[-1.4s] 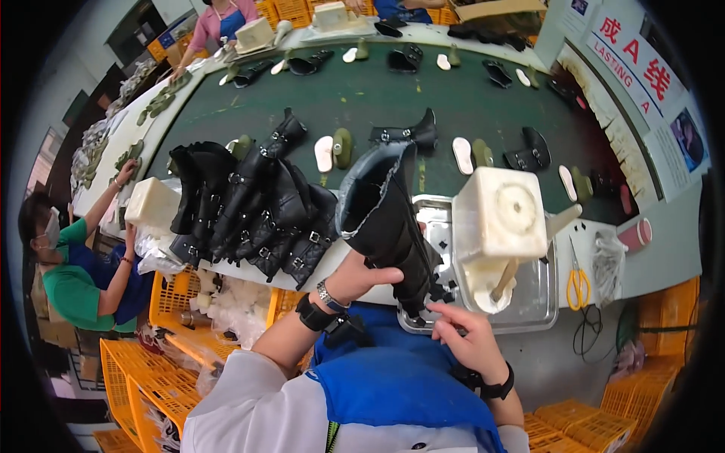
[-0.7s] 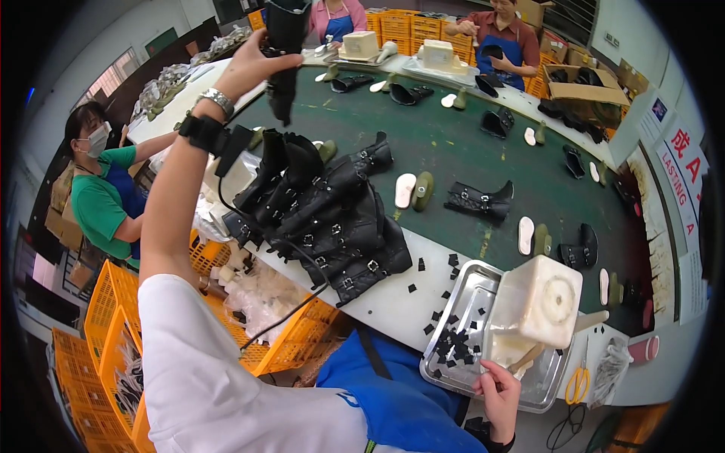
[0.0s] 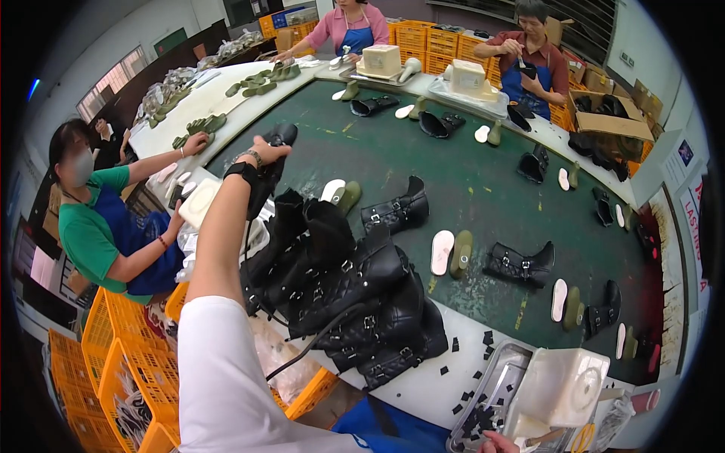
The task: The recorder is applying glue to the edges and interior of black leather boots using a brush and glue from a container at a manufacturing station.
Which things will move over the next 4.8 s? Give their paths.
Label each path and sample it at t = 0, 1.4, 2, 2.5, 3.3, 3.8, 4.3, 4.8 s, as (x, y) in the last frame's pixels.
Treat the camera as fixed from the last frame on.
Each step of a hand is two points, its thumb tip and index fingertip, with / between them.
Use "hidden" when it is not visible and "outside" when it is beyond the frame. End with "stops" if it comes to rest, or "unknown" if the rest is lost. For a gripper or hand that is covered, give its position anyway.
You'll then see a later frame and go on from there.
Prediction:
black leather boot with buckles: (406, 351) (406, 351) (406, 351) (415, 338) (500, 422) (476, 396) (489, 401) (512, 422)
left hand: (292, 158)/(261, 143) (403, 416)/(412, 390) (420, 358)/(423, 331) (408, 355)/(414, 336) (456, 452)/(489, 402) (464, 407)/(474, 366) (478, 391)/(493, 375) (482, 429)/(505, 403)
right hand: (485, 445)/(485, 435) outside outside/(466, 448) outside/(470, 448) (492, 435)/(486, 427) (539, 435)/(551, 425) (553, 441)/(552, 440) (549, 446)/(549, 447)

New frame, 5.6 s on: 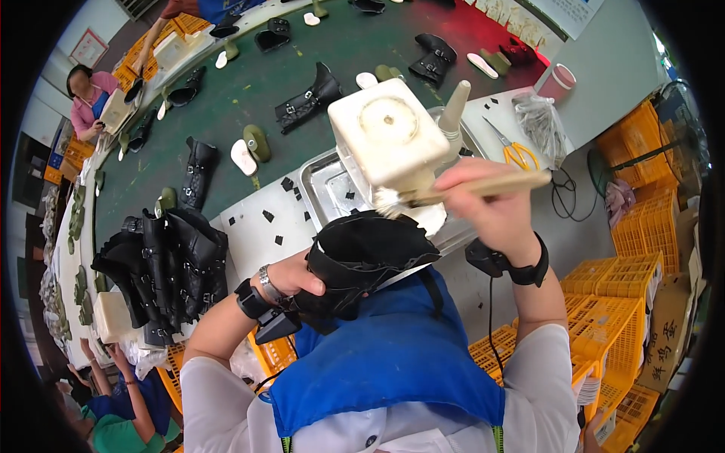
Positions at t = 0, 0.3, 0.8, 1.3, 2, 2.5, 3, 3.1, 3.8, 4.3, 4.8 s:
black leather boot with buckles: (362, 258) (358, 263) (359, 263) (356, 263) (330, 230) (338, 227) (299, 209) (295, 215) (322, 210) (310, 205) (319, 211)
wooden glue brush: (464, 189) (455, 216) (437, 188) (430, 155) (422, 183) (415, 211) (400, 183) (397, 179) (405, 204) (401, 219) (418, 183)
left hand: (317, 291)/(368, 255) (310, 301)/(359, 258) (332, 318)/(344, 244) (340, 306)/(334, 246) (324, 271)/(308, 221) (324, 268)/(318, 215) (299, 253)/(278, 204) (298, 258)/(271, 210) (319, 258)/(297, 206) (299, 239)/(284, 204) (309, 256)/(292, 209)
right hand: (444, 196)/(439, 189) (430, 222)/(430, 214) (415, 192)/(417, 190) (411, 155)/(408, 154) (402, 185)/(402, 184) (386, 209)/(387, 205) (378, 191)/(373, 190) (383, 178)/(373, 178) (381, 203)/(385, 197) (381, 229)/(380, 227) (390, 182)/(394, 180)

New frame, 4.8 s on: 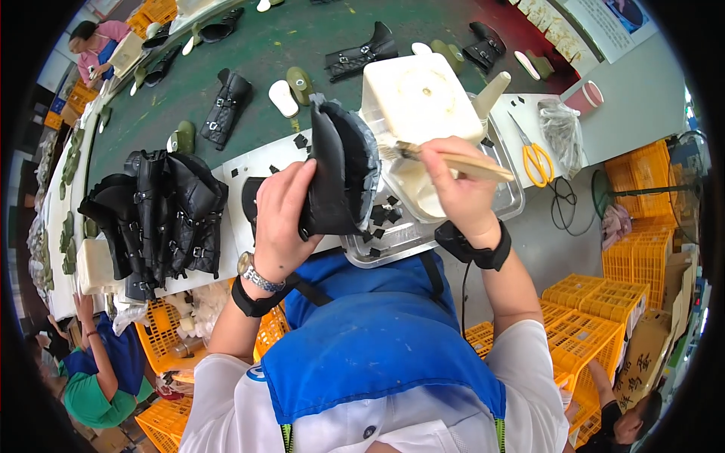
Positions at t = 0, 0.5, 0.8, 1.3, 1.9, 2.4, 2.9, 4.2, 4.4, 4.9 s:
black leather boot with buckles: (338, 172) (317, 222) (339, 246) (344, 250) (349, 244) (346, 249) (298, 190) (208, 183) (203, 171) (37, 208)
wooden glue brush: (451, 161) (489, 115) (399, 127) (392, 151) (381, 151) (379, 153) (519, 148) (329, 189) (308, 177) (302, 194)
left hand: (317, 219)/(310, 164) (263, 226)/(304, 194) (296, 226)/(332, 205) (303, 258)/(340, 206) (312, 248)/(340, 215) (317, 262)/(338, 210) (267, 194)/(293, 175) (167, 210)/(187, 173) (229, 244)/(202, 193) (52, 251)/(46, 234)
right hand: (422, 153)/(425, 153) (494, 100)/(471, 106) (377, 123)/(368, 133) (368, 162)/(376, 168) (357, 168)/(379, 175) (358, 159)/(361, 169) (527, 134)/(512, 136) (293, 187)/(295, 191) (268, 183)/(287, 195) (276, 196)/(265, 190)

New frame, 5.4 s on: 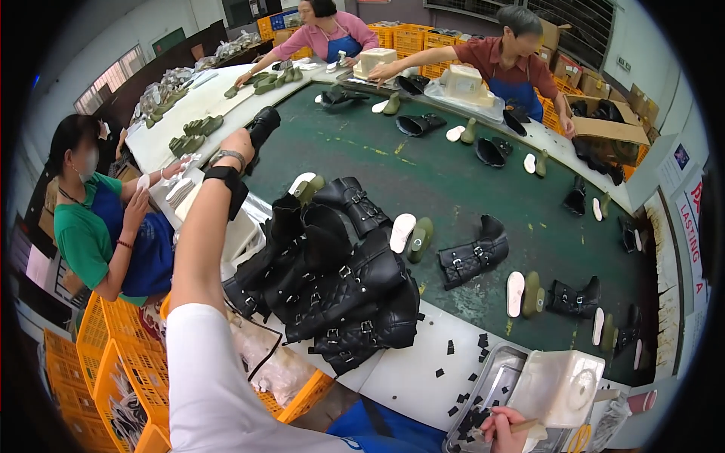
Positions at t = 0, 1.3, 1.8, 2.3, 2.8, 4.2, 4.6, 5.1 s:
wooden glue brush: (512, 429) (559, 451) (544, 435) stops
left hand: (244, 145)/(243, 136) (449, 428)/(458, 418) (438, 341)/(452, 322) (456, 399)/(475, 382) (441, 359)/(447, 359) (448, 406)/(458, 396) (483, 381)/(486, 372) (447, 360)/(455, 356)
right hand: (499, 415)/(491, 410) (565, 437)/(556, 444) (537, 441)/(543, 436) outside/(544, 450) outside/(545, 450) outside/(543, 452) stops

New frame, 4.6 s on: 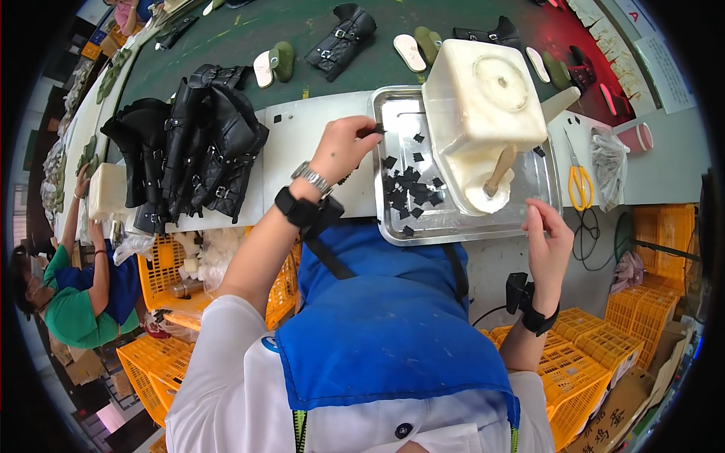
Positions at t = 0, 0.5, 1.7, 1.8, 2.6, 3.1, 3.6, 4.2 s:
left hand: (376, 141)/(376, 131) (321, 143)/(330, 135) (350, 165)/(354, 159) (354, 165)/(357, 159) (295, 133)/(295, 131) (302, 146)/(306, 138) (382, 128)/(386, 117) (350, 151)/(354, 142)

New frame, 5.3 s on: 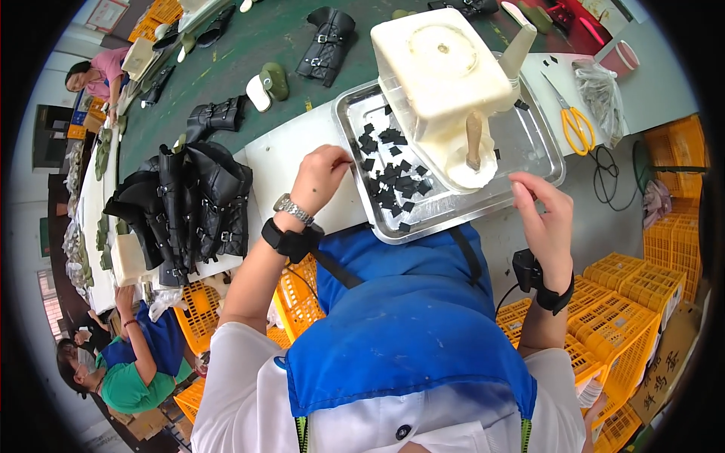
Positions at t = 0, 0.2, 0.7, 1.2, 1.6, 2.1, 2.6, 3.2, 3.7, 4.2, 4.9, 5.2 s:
bunch of small black scraps: (395, 185) (405, 182) (372, 119) (365, 121) stops
left hand: (348, 171)/(347, 161) (405, 191)/(408, 174) (358, 128)/(361, 119) (370, 165)/(369, 162) (374, 178)/(380, 172) (373, 169)/(380, 167) (379, 172)/(380, 170) (411, 176)/(410, 173) (346, 104)/(349, 98) (299, 137)/(300, 158) (196, 206)/(163, 194) (190, 205)/(166, 200)
right hand: (515, 188)/(514, 177) (514, 190)/(513, 180) (516, 190)/(515, 180) (513, 190)/(513, 180) (513, 194)/(514, 183) (516, 192)/(516, 181) (514, 190)/(514, 180) (515, 191)/(515, 180) (516, 194)/(516, 184) (458, 193)/(454, 185) (349, 220)/(355, 217) (353, 215)/(358, 212)

